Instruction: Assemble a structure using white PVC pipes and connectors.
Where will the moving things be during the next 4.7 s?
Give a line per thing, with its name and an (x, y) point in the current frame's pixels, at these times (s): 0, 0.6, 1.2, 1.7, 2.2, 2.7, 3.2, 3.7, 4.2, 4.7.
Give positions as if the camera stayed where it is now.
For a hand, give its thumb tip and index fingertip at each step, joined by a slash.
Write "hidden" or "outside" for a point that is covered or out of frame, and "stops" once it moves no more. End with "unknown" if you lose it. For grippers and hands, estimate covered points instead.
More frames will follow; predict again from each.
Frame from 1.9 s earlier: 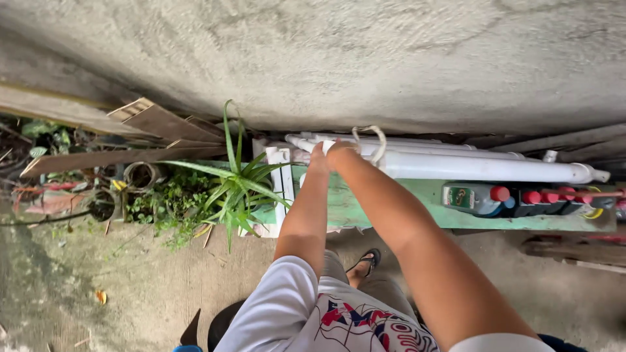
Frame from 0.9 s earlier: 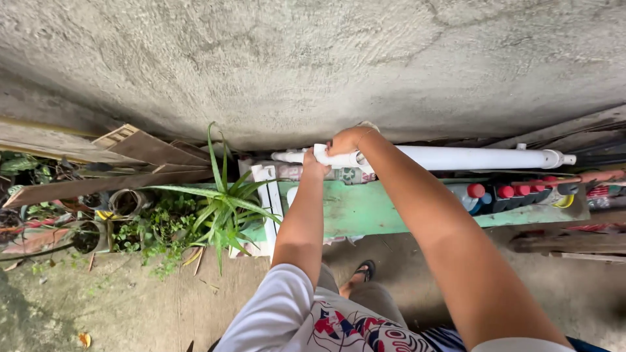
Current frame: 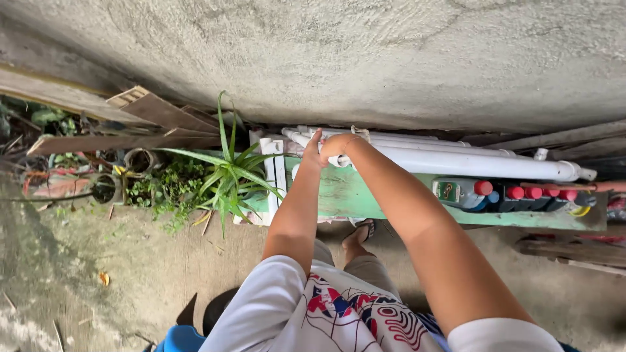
long white PVC pipe with holes and tee ends: (460, 162) (460, 170) (468, 161) (486, 164) (463, 176) (459, 174) (461, 181) (472, 154) (435, 175) (458, 176)
long white PVC pipe with cross connectors: (430, 144) (430, 144) (430, 144) (430, 144) (430, 144) (430, 144) (430, 144) (422, 134) (364, 142) (309, 151)
left hand: (319, 128)/(324, 136) (322, 125)/(324, 134) (306, 131)/(326, 132) (318, 129)/(329, 123) (332, 138)/(338, 136) (343, 135)/(347, 132) (342, 132)/(355, 138) (306, 137)/(315, 155) (304, 145)/(299, 121) (306, 174)/(322, 149)
right hand: (327, 164)/(332, 159) (326, 159)/(330, 160) (336, 152)/(343, 157) (345, 162)/(352, 163) (357, 163)/(344, 132) (343, 154)/(335, 139) (338, 175)/(341, 165) (322, 134)/(331, 137) (301, 138)/(315, 141) (337, 147)/(355, 146)

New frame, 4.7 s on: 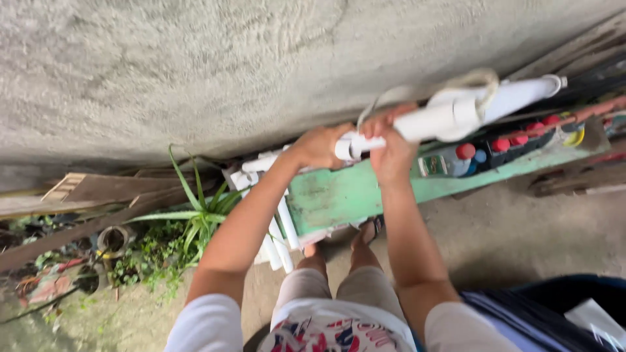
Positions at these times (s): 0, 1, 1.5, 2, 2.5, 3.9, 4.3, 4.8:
long white PVC pipe with holes and tee ends: (494, 101) (498, 91) (508, 98) (543, 97) (552, 96) (512, 91) (500, 93) (406, 108)
long white PVC pipe with cross connectors: (344, 149) (367, 138) (369, 137) (378, 127) (434, 116) (422, 127) stops
cream flexible hose: (460, 80) (460, 80) (460, 80) (460, 80) (460, 80) (325, 152) (234, 148) (220, 139)
left hand: (351, 168)/(355, 142) (353, 140)/(347, 114) (344, 141)/(337, 113) (327, 141)/(319, 113) (320, 153)/(297, 111) (306, 131)/(303, 112) (219, 154)/(218, 149) (319, 125)/(303, 89)
right hand: (380, 126)/(395, 118) (374, 112)/(389, 102) (382, 112)/(396, 104) (417, 103)/(432, 93) (404, 96)/(420, 89) (355, 101)/(368, 92) (349, 103)/(362, 94) (263, 146)/(265, 148)

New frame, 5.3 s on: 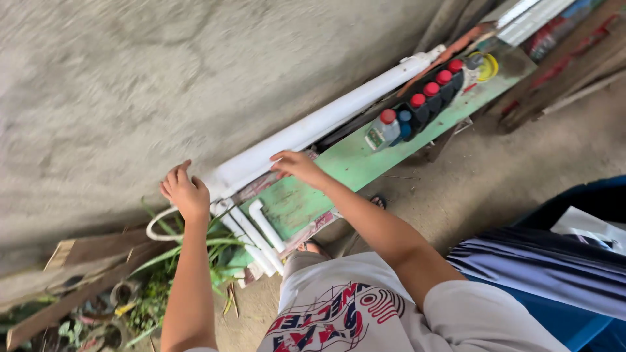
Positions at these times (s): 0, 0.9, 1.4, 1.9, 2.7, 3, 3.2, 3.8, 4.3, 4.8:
long white PVC pipe with holes and tee ends: (318, 125) (256, 116) (237, 135) (281, 108) (259, 63) (274, 45) (285, 38) (279, 78) (297, 59) (311, 123)
long white PVC pipe with cross connectors: (308, 143) (308, 143) (308, 143) (308, 143) (308, 143) (312, 77) (280, 105) (308, 109) (322, 103) (334, 144)
left hand: (191, 179)/(186, 161) (372, 24)/(376, 20) (367, 50)/(357, 37) (365, 58)/(357, 50) (358, 18)/(349, 7) (360, 8)/outside (364, 2)/outside (398, 16)/(362, 14) outside outside
right hand: (276, 165)/(270, 161) outside outside outside outside (376, 14)/(351, 4) (371, 27)/(352, 18) (374, 34)/(365, 30) (391, 17)/outside (413, 59)/(384, 58)

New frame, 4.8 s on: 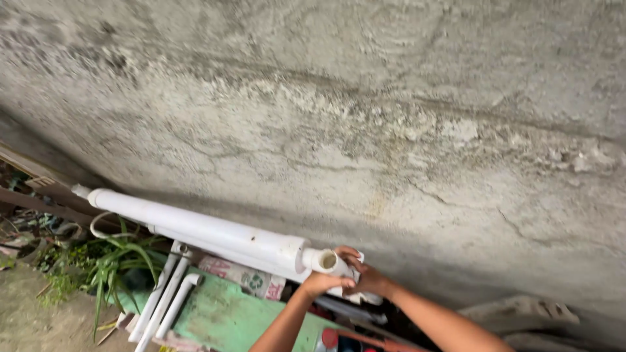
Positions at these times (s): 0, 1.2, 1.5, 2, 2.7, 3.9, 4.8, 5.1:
long white PVC pipe with holes and tee ends: (201, 228) (227, 216) (226, 210) (229, 209) (235, 216) (225, 225) (229, 227) (224, 230)
long white PVC pipe with cross connectors: (235, 257) (339, 281) (363, 269) (368, 263) (371, 273) (301, 274) (267, 257) (289, 258)
left hand: (354, 286)/(357, 259) (354, 274)/(365, 242) (357, 261)/(355, 263) (360, 249)/(357, 249) (362, 263)/(355, 263) (361, 279)/(355, 254) (261, 224)/(274, 221) (257, 230)/(269, 224)
right hand: (345, 296)/(339, 266) (352, 285)/(350, 261) (350, 281)/(353, 267) (349, 277)/(354, 265) (354, 286)/(358, 274) (357, 294)/(358, 274) (371, 291)/(373, 282) (368, 282)/(370, 271)

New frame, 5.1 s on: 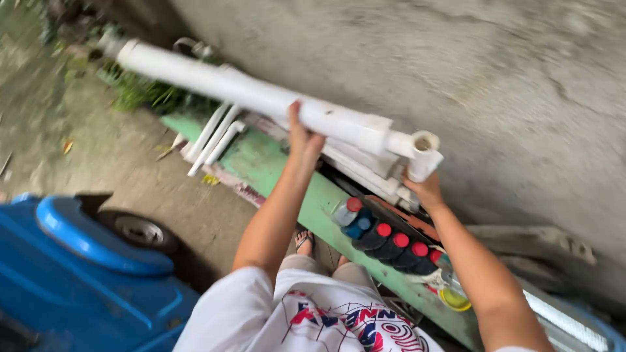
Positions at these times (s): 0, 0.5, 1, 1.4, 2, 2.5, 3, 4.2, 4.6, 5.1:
long white PVC pipe with holes and tee ends: (259, 96) (302, 151) (300, 92) (273, 117) (215, 94) (162, 102) (140, 77) (132, 40) (167, 97) (196, 111)
long white PVC pipe with cross connectors: (328, 140) (325, 99) (334, 132) (335, 145) (335, 116) (327, 107) (296, 104) stops
left hand: (297, 102)/(308, 100) (310, 124)/(317, 116) (260, 93)/(279, 74) (271, 106)/(277, 99) (271, 119)/(269, 118) (236, 129)/(229, 130) (237, 125)/(218, 124) (174, 129)/(185, 138) (188, 105)/(184, 112) (212, 117)/(206, 127)
right hand: (401, 177)/(406, 168) (435, 157)/(438, 145) (427, 184)/(429, 171) (430, 197)/(434, 178) (449, 202)/(447, 192) (450, 181)/(445, 167) (345, 52)/(337, 40) (217, 117)/(228, 89) (236, 161)/(246, 136) (243, 169)/(253, 149)

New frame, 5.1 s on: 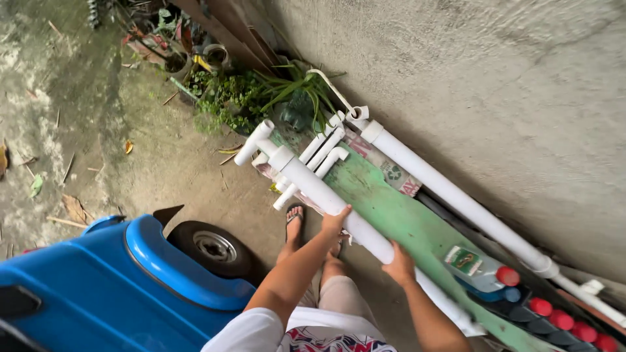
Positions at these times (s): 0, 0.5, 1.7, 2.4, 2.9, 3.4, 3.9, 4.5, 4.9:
long white PVC pipe with holes and tee ends: (357, 227) (351, 208) (304, 137) (304, 137) (304, 137) (304, 137) (304, 137) (360, 183) (388, 196)
potted aloe vera plant: (298, 98) (298, 98) (287, 68) (288, 54) (259, 50) (258, 52) (277, 42) stops
left hand: (350, 205)/(334, 206) (339, 203)/(337, 212) (278, 107)/(281, 100) (276, 120)/(277, 100) (256, 98)/(238, 83) (245, 75)/(241, 69) (252, 90)/(253, 101) (300, 143)/(316, 130) (336, 160)/(331, 162)
right hand: (382, 263)/(391, 236) (375, 248)/(387, 223) (301, 92)/(312, 76) (295, 82)/(296, 78) (267, 81)/(270, 77) (265, 75)/(269, 74) (269, 84)/(267, 68) (338, 193)/(355, 177) (366, 208)/(383, 191)

